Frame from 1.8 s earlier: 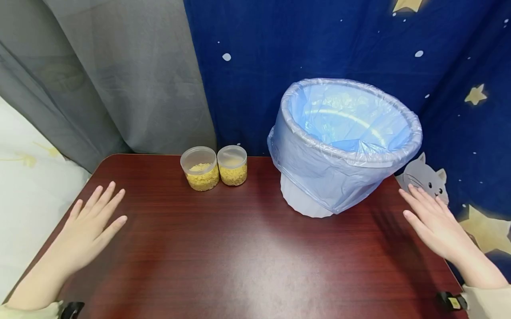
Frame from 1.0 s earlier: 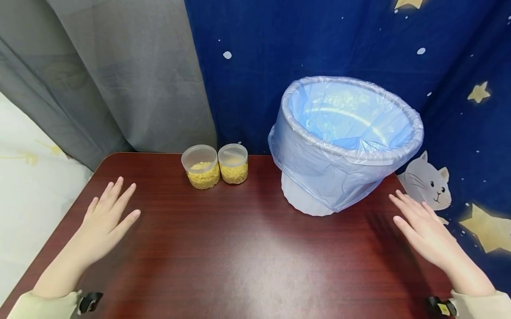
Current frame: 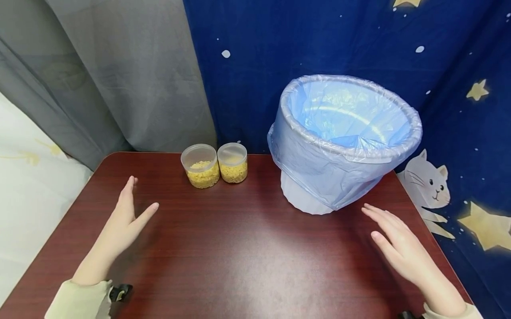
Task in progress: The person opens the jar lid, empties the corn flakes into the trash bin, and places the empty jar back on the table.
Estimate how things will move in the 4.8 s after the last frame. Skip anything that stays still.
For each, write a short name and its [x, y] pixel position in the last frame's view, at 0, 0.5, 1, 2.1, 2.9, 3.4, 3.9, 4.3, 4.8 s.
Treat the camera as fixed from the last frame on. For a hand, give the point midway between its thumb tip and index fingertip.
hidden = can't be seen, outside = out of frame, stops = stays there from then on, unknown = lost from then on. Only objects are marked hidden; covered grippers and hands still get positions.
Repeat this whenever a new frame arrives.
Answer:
large clear jar of corn flakes: [200, 167] [200, 167] [200, 167] [200, 167] [201, 167] [201, 168] [199, 170] [198, 175] [202, 182]
round translucent plastic lid: [199, 157] [199, 157] [199, 157] [199, 157] [198, 157] [198, 157] [197, 160] [197, 165] [201, 172]
left hand: [139, 190] [155, 183] [168, 180] [186, 173] [191, 167] [191, 167] [189, 168] [188, 172] [193, 180]
right hand: [364, 222] [347, 227] [328, 228] [295, 216] [261, 193] [254, 188] [248, 185] [247, 187] [245, 190]

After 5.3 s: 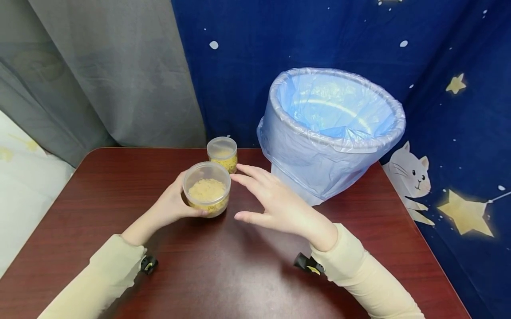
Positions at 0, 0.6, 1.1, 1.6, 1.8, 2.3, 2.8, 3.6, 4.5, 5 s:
large clear jar of corn flakes: [208, 191] [226, 208] [238, 224] [246, 233] [249, 236] [253, 242] [255, 247] stops
round translucent plastic lid: [207, 183] [226, 204] [239, 221] [247, 231] [250, 233] [255, 239] [255, 244] stops
left hand: [199, 190] [218, 208] [231, 224] [239, 233] [242, 236] [246, 242] [248, 246] [249, 249] stops
right hand: [228, 196] [226, 213] [228, 232] [237, 240] [241, 242] [244, 248] [246, 253] stops

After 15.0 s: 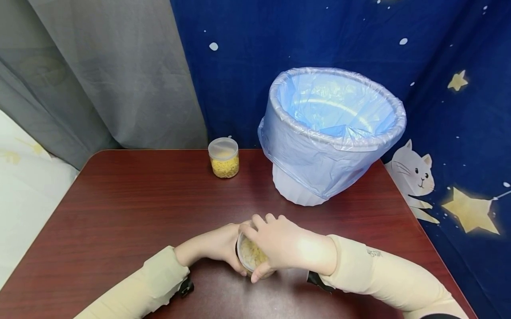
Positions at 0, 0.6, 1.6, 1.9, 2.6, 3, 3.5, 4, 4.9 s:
round translucent plastic lid: [259, 249] [260, 250] [260, 249] [260, 248] [260, 245] [266, 243] [280, 238] [304, 232] [324, 236]
right hand: [243, 255] [245, 256] [248, 263] [250, 263] [249, 258] [255, 247] [268, 242] [290, 235] [310, 238]

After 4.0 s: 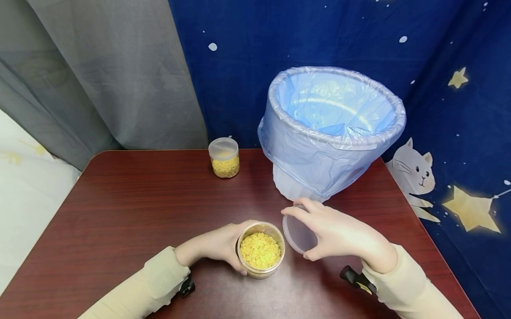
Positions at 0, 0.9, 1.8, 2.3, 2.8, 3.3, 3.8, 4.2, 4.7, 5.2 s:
large clear jar of corn flakes: [260, 250] [260, 250] [261, 250] [261, 249] [260, 250] [258, 248] [249, 242] [243, 230] [238, 220] [231, 209]
round translucent plastic lid: [303, 231] [323, 235] [330, 245] stops
right hand: [290, 234] [310, 237] [317, 248] [317, 248] [317, 248] [325, 221] [350, 196] [375, 175] [393, 153] [396, 132]

